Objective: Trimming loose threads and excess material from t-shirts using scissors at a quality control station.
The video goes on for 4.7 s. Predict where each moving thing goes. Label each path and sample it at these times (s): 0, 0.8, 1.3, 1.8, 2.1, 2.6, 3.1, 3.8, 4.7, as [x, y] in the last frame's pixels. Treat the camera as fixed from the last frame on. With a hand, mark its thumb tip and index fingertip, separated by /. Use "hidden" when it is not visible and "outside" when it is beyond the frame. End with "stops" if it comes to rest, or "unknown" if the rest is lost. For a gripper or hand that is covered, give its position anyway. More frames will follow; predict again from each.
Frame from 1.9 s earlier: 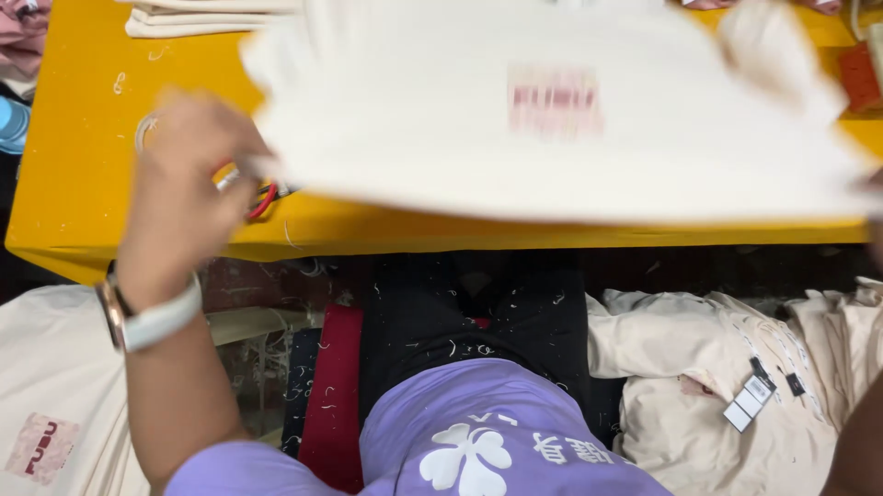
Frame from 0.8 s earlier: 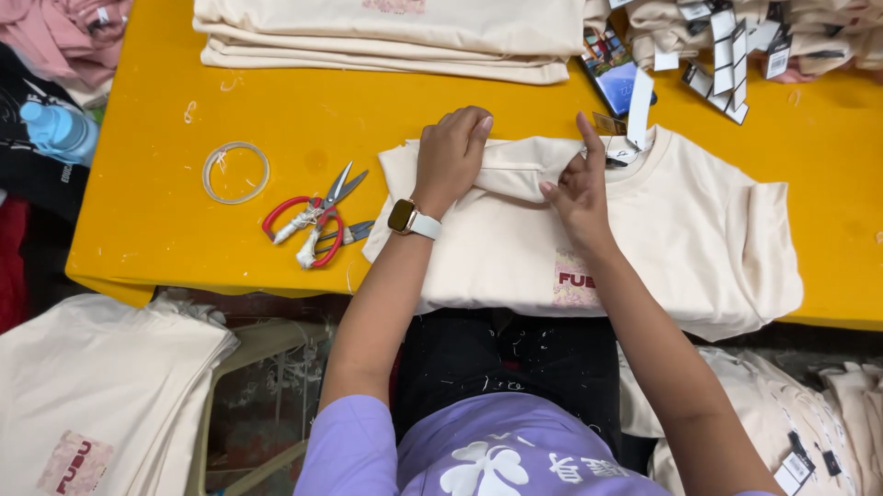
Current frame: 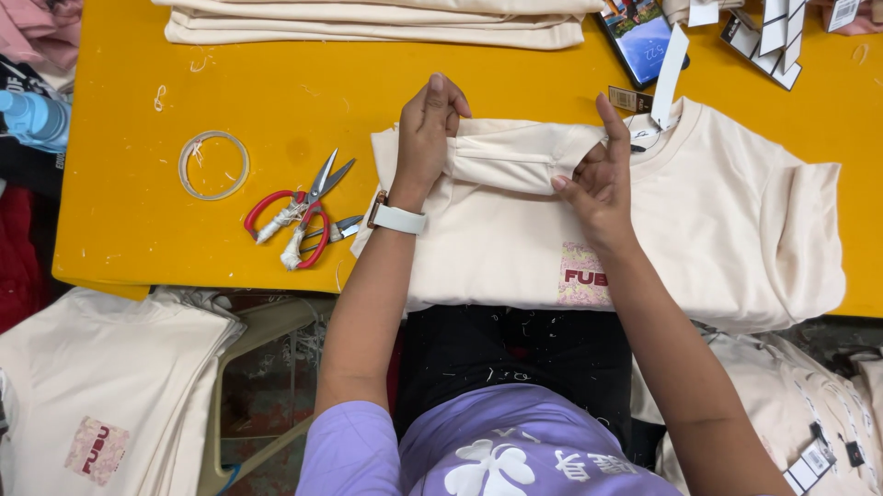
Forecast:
cream FUBU t-shirt: [635, 214] [634, 216] [601, 212] [615, 237] [608, 235] [608, 237] [609, 236] [600, 237] [604, 241]
left hand: [436, 77]/[463, 115] [412, 71]/[442, 99] [486, 138]/[475, 128] [492, 298]/[500, 274] [525, 300]/[511, 271] [527, 294]/[513, 273] [535, 297]/[506, 280] [535, 296]/[507, 279] [499, 294]/[493, 283]
right hand: [554, 178]/[605, 101] [562, 166]/[601, 107] [731, 146]/[725, 123] [713, 331]/[724, 335] [663, 324]/[716, 337] [669, 316]/[694, 307] [656, 309]/[750, 309] [662, 306]/[749, 312] [683, 308]/[727, 316]

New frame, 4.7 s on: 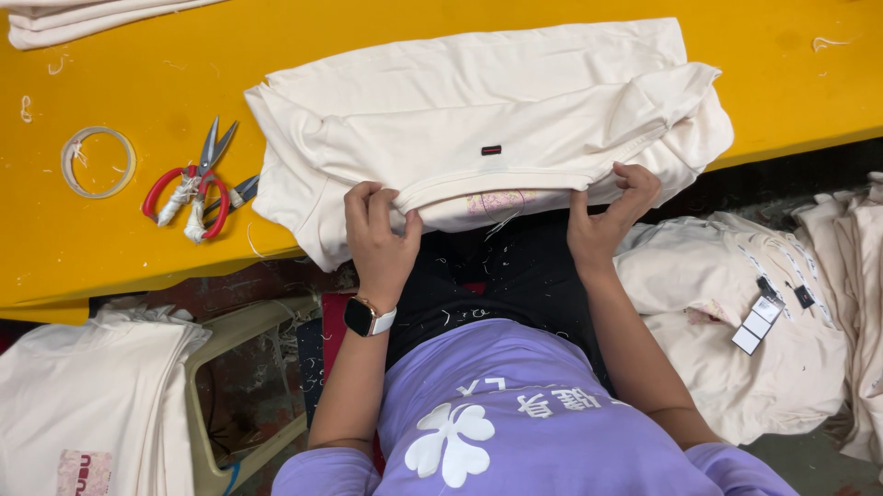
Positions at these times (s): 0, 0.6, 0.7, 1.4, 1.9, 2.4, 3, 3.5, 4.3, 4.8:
small black thread snips: [240, 194] [240, 194] [240, 194] [240, 194] [240, 194] [240, 194] [240, 194] [240, 194] [256, 180] [387, 187]
red-handled scissors: [195, 179] [195, 179] [195, 179] [195, 179] [195, 179] [195, 179] [195, 179] [195, 179] [189, 179] [158, 188]
left hand: [408, 209]/[393, 196] [385, 214]/[383, 209] [381, 214]/[378, 209] [375, 213]/[372, 209] [545, 204]/[545, 199] [581, 176]/[572, 180] [589, 191]/[582, 187] [589, 193]/[585, 185] [255, 179]/[253, 160] [274, 132]/[262, 122]
right hand: [581, 176]/[616, 167] [613, 157]/[624, 173] [617, 157]/[626, 177] [621, 162]/[627, 179] [588, 186]/[603, 203] [583, 192]/[599, 209] [583, 193]/[599, 210] [581, 195]/[597, 209] [590, 181]/[615, 187] [573, 179]/[600, 199]

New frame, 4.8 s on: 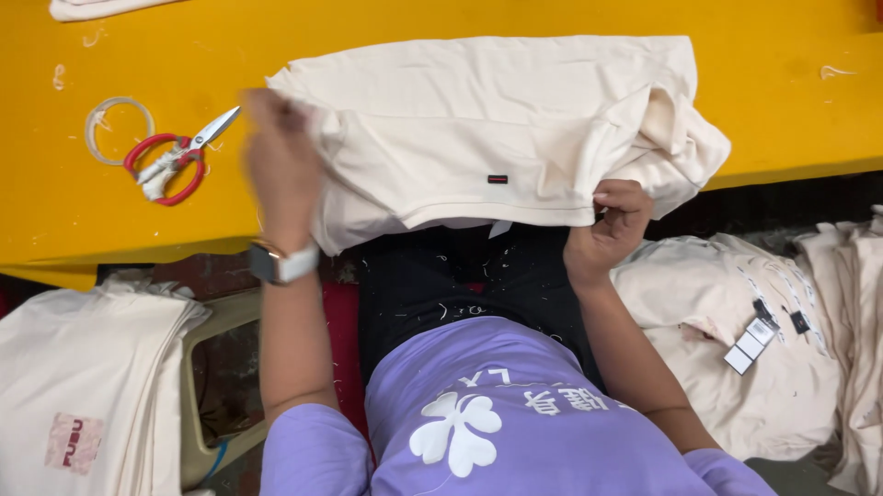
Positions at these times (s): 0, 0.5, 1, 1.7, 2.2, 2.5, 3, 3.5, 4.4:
small black thread snips: [379, 176] [559, 194] [572, 199] [560, 177] [372, 193] [358, 180] [353, 181] [369, 171] [369, 165]
left hand: [294, 116]/[284, 106] [565, 209]/[568, 177] [576, 210]/[573, 191] [565, 201]/[562, 171] [397, 196]/[378, 172] [383, 186]/[391, 166] [375, 174]/[376, 153] [387, 169]/[378, 157] [393, 169]/[379, 154]
right hand: [579, 183]/[604, 204] [585, 194]/[605, 212] [583, 197]/[604, 214] [589, 194]/[608, 211] [628, 160]/[638, 155] [655, 150]/[652, 144] [639, 132]/[640, 134] [597, 142]/[604, 139] [617, 216]/[632, 209]

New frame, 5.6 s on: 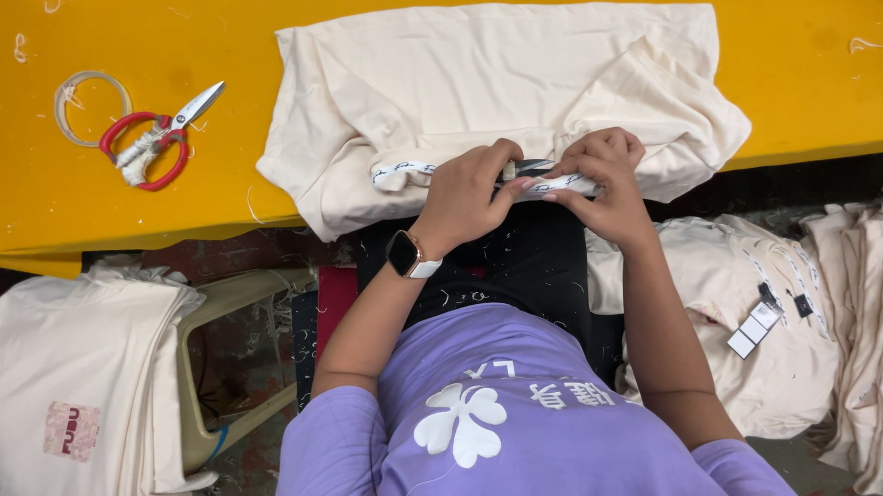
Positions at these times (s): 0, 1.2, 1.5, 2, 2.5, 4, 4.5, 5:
small black thread snips: [524, 167] [527, 179] [528, 180] [531, 180] [532, 177] [531, 175] [526, 171] [523, 145]
left hand: [531, 183]/[517, 160] [531, 189]/[523, 174] [533, 186]/[526, 174] [535, 187]/[528, 172] [536, 185]/[529, 171] [533, 184]/[529, 170] [533, 180]/[526, 167] [525, 156]/[518, 143]
right hand: [537, 195]/[549, 178] [539, 189]/[552, 178] [540, 188]/[553, 178] [542, 187]/[552, 177] [542, 187]/[553, 177] [543, 187]/[553, 175] [544, 187]/[553, 176] [556, 181]/[562, 165]

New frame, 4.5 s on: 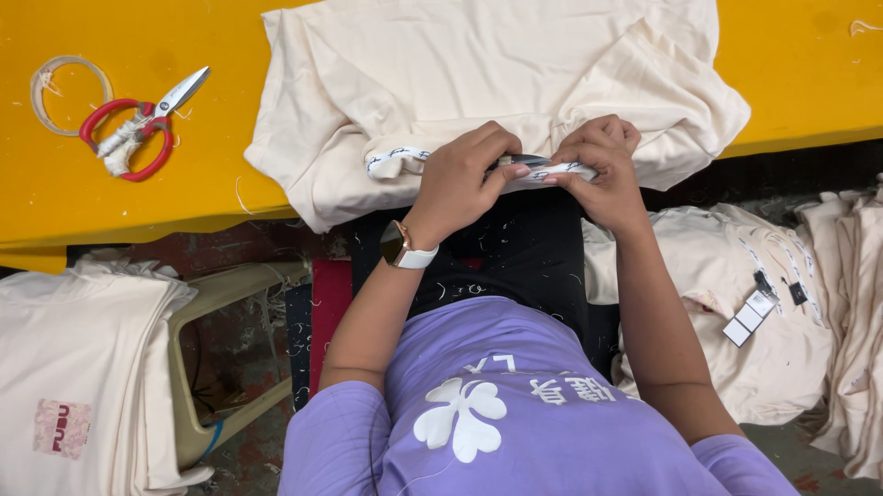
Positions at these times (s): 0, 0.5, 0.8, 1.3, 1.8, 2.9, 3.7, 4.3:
small black thread snips: [521, 161] [518, 135] [535, 150] [568, 144] [559, 137] [519, 150] [533, 143] [526, 133]
left hand: [528, 171]/[522, 157] [520, 145]/[513, 132] [542, 165]/[535, 141] [541, 139]/[558, 128] [533, 134]/[549, 122] [525, 167]/[509, 143] [536, 149]/[519, 141] [532, 139]/[511, 138]
right hand: [539, 178]/[548, 166] [552, 172]/[558, 155] [554, 160]/[561, 155] [553, 162]/[561, 163] [550, 163]/[559, 163] [560, 131]/[560, 139] [558, 125]/[562, 134] [558, 114]/[561, 121]

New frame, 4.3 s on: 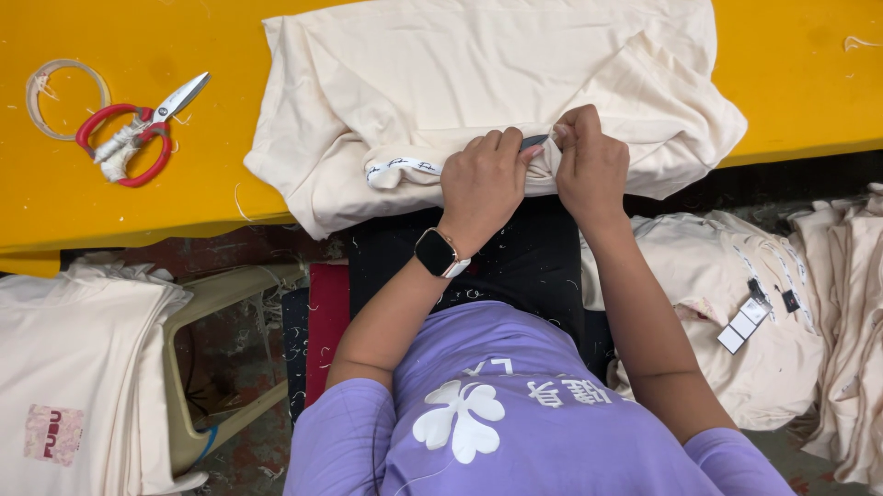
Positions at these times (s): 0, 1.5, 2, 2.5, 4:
right hand: [562, 124]/[564, 130] [547, 144]/[547, 130] [553, 139]/[549, 143] [549, 144]/[549, 147] [550, 147]/[556, 154]

